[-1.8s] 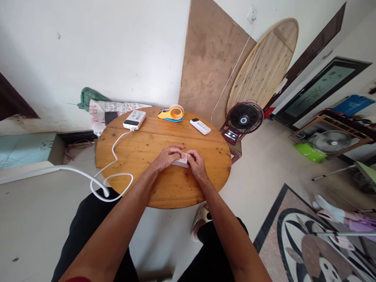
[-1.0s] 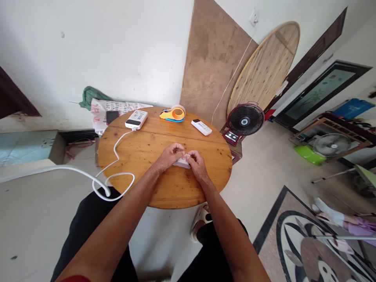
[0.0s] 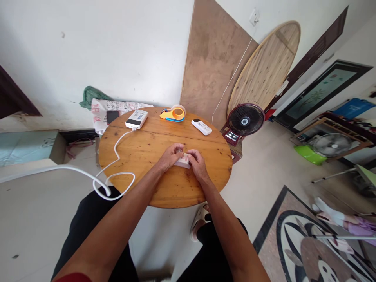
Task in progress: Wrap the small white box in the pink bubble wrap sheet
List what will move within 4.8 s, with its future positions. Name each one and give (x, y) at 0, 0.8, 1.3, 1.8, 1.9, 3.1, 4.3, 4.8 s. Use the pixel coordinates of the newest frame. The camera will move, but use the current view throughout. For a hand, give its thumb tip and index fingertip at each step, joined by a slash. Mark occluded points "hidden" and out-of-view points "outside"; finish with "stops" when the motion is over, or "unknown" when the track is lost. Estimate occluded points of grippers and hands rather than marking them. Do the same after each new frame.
left hand: (184, 154)/(184, 148) (184, 151)/(181, 145) (184, 152)/(182, 148) (174, 146)/(172, 143) (175, 145)/(172, 143) (183, 156)/(179, 141) (184, 156)/(186, 149) (185, 156)/(187, 152)
right hand: (189, 155)/(188, 153) (192, 154)/(191, 152) (189, 155)/(189, 152) (199, 153)/(196, 150) (199, 153)/(196, 151) unknown

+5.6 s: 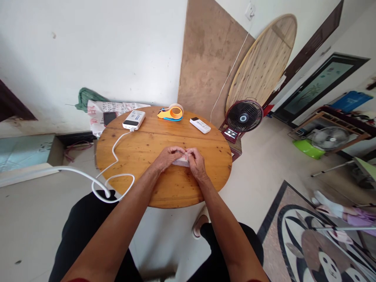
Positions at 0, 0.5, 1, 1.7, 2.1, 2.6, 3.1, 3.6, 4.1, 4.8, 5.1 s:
left hand: (185, 155)/(186, 154) (184, 155)/(186, 154) (184, 155)/(186, 154) (183, 156)/(185, 153) (183, 156)/(185, 150) (183, 157)/(185, 149) (173, 149)/(175, 146) (179, 150)/(178, 146) stops
right hand: (189, 154)/(186, 155) (189, 155)/(184, 155) (189, 156)/(183, 153) (190, 156)/(186, 151) (190, 156)/(183, 155) (197, 154)/(192, 152) (198, 153)/(194, 151) (195, 151)/(194, 147) (194, 152)/(192, 147) (196, 152)/(194, 150) (196, 152)/(194, 150)

